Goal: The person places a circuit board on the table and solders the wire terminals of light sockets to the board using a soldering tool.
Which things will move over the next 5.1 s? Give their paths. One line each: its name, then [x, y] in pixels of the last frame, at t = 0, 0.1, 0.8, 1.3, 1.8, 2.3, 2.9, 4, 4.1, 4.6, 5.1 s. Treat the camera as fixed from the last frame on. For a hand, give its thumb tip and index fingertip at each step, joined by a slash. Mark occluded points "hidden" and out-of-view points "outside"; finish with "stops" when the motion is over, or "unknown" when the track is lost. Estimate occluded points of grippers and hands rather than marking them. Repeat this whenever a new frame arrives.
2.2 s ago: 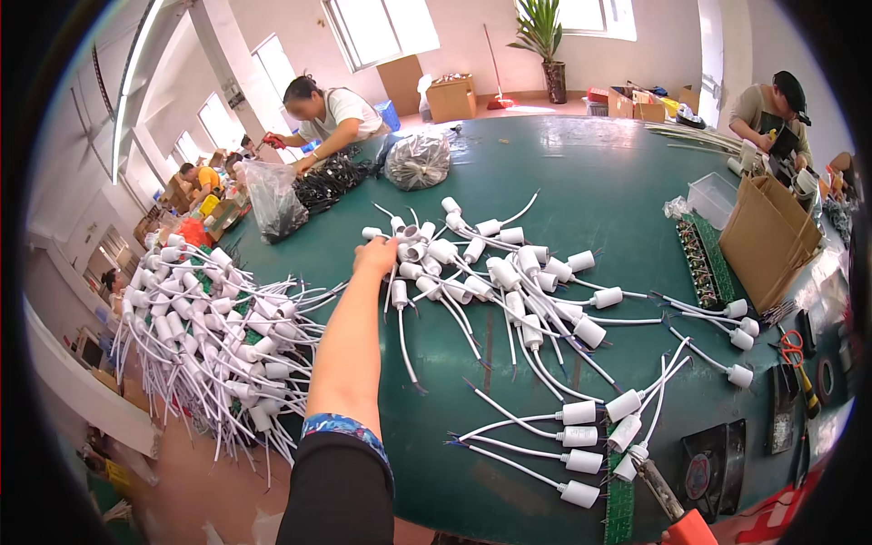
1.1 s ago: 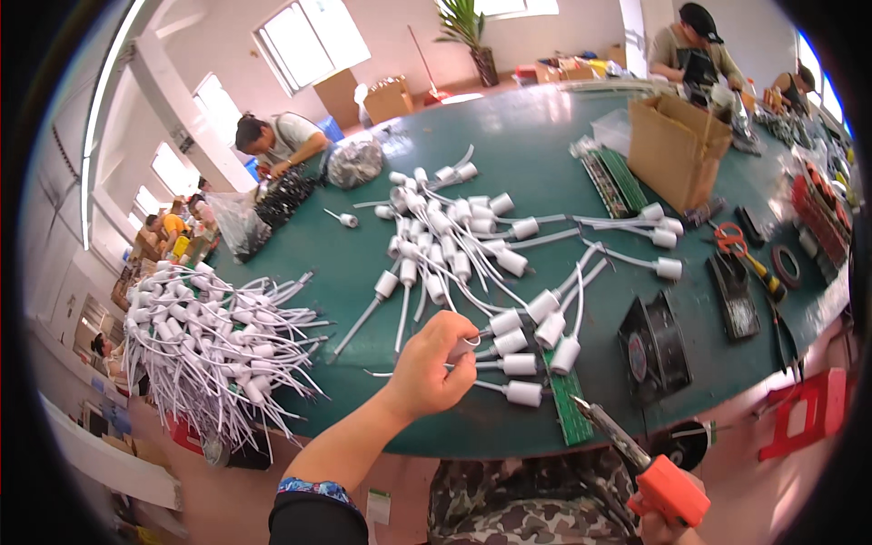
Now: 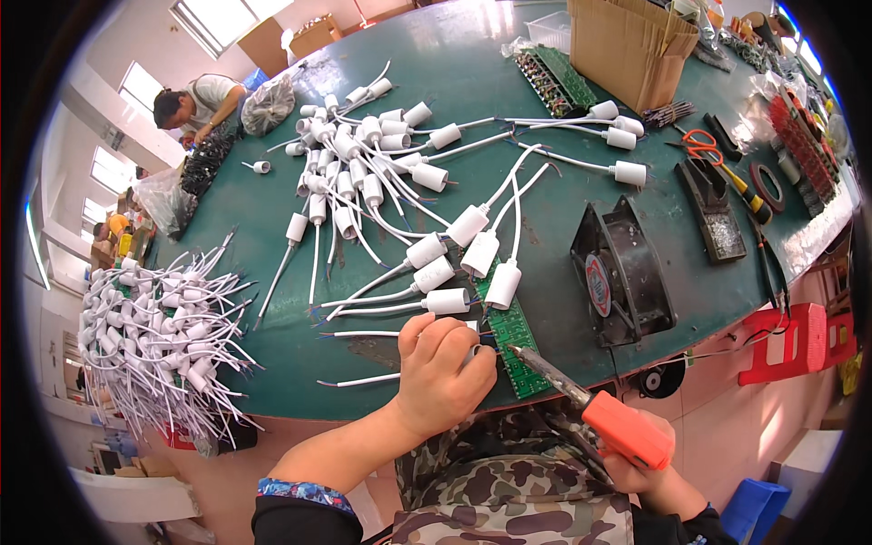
orange soldering gun: [610, 418] [606, 416] [602, 417] [617, 420] [618, 420] [606, 420] [602, 420] [660, 426] [673, 422] [688, 401] [685, 403]
green circuit board: [514, 341] [514, 341] [514, 341] [514, 341] [514, 341] [514, 341] [514, 341] [514, 341] [519, 340] [524, 328] [518, 318]
white light socket with wire: [461, 357] [462, 357] [462, 358] [463, 359] [463, 359] [465, 357] [464, 357] [461, 352] [473, 340] [502, 302] [482, 302]
white light socket with wire: [296, 228] [296, 228] [296, 228] [296, 228] [296, 228] [296, 228] [296, 228] [296, 228] [296, 228] [296, 228] [332, 262]
left hand: [483, 362]/[486, 356] [484, 363]/[486, 357] [482, 364]/[486, 358] [483, 365]/[486, 359] [483, 366]/[486, 359] [483, 365]/[491, 357] [480, 368]/[490, 359] [462, 373]/[474, 350] [472, 373]/[484, 351] [507, 334]/[523, 313] [314, 214]/[297, 195]
right hand: [592, 463]/[616, 419] [590, 463]/[614, 418] [585, 466]/[614, 418] [613, 452]/[610, 442] [613, 453]/[612, 442] [590, 467]/[616, 422] [589, 464]/[616, 418] [640, 464]/[638, 440] [656, 458]/[646, 431] [669, 443]/[654, 409] [664, 445]/[648, 419]

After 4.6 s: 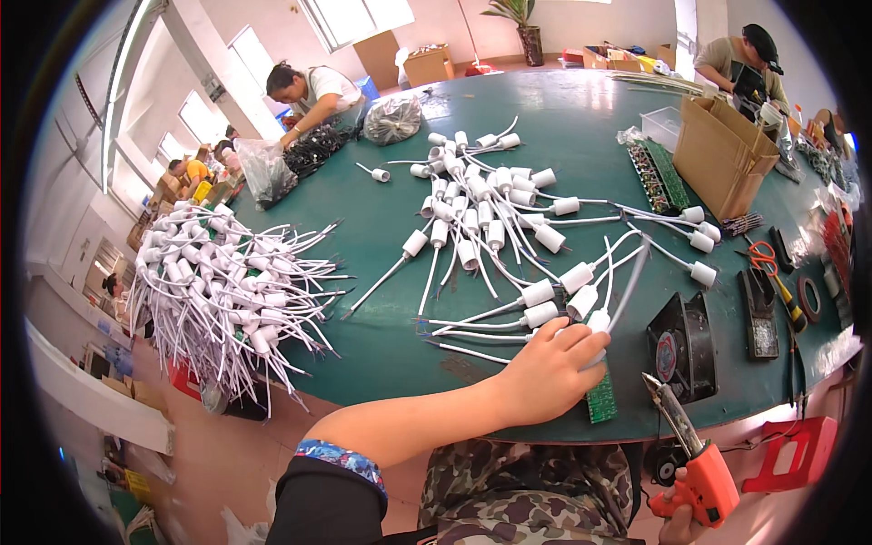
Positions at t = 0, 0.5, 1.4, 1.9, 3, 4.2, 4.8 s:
orange soldering gun: [706, 470] [703, 471] [670, 483] [665, 482] [643, 468] [650, 471] [642, 470]
white light socket with wire: [416, 243] [447, 283] [523, 380] [554, 396] stops
left hand: [582, 384]/[600, 369] [434, 236]/[424, 215] [530, 383]/[542, 372] [561, 406]/[574, 397] stops
right hand: [683, 503]/[675, 475] [679, 503]/[670, 482] [655, 514]/[655, 488] [642, 506]/[644, 497] [619, 505]/[649, 470] stops

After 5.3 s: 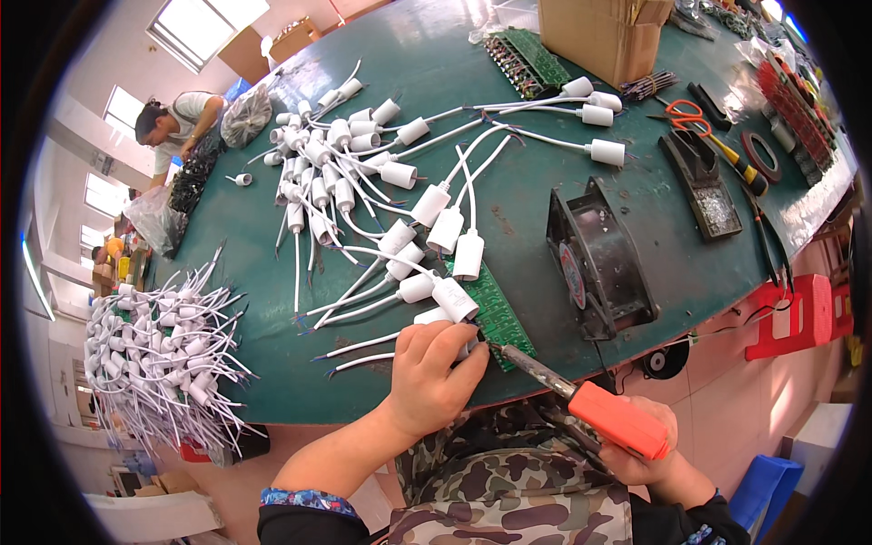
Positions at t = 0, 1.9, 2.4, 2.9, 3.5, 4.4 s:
orange soldering gun: [599, 409] [652, 344] [639, 389] [660, 428] [666, 434] [658, 463]
white light socket with wire: [461, 350] [437, 339] stops
white light socket with wire: [244, 180] [240, 168] [312, 110] hidden hidden hidden
white light socket with wire: hidden hidden hidden [362, 120] [351, 118] [389, 372]
left hand: [473, 363]/[483, 346] [263, 143]/[256, 152] [344, 104]/[348, 96] [370, 104]/[375, 88] [347, 123]/[346, 107] [408, 379]/[410, 360]
right hand: [590, 454]/[612, 407] [608, 425]/[607, 421] [595, 459]/[608, 434] [609, 487]/[626, 442] [628, 489]/[629, 442] [637, 511]/[628, 464]

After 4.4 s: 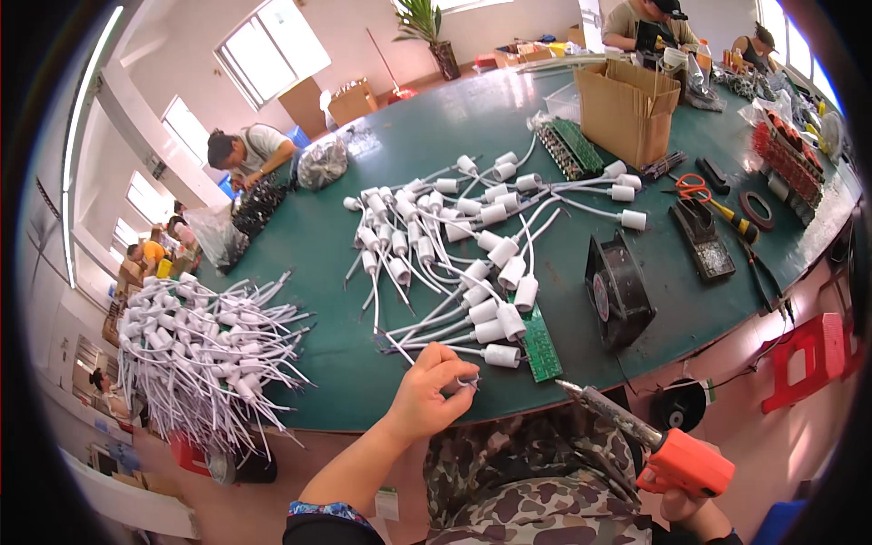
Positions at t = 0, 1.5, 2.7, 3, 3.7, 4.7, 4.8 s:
orange soldering gun: [679, 455] [649, 438] [617, 432] [635, 431] [636, 435] [627, 434] [622, 433]
white light socket with wire: [454, 383] [506, 387] stops
left hand: [470, 389]/[475, 371] [517, 390]/[522, 375] [511, 390]/[522, 377] [512, 390]/[523, 376] [512, 394]/[521, 381] [518, 386]/[526, 376] [519, 385]/[526, 375]
right hand: [665, 495]/[653, 465] [636, 470]/[633, 453] [607, 471]/[628, 428] [620, 476]/[632, 433] [621, 478]/[634, 436] [616, 474]/[633, 429] [612, 472]/[631, 428]

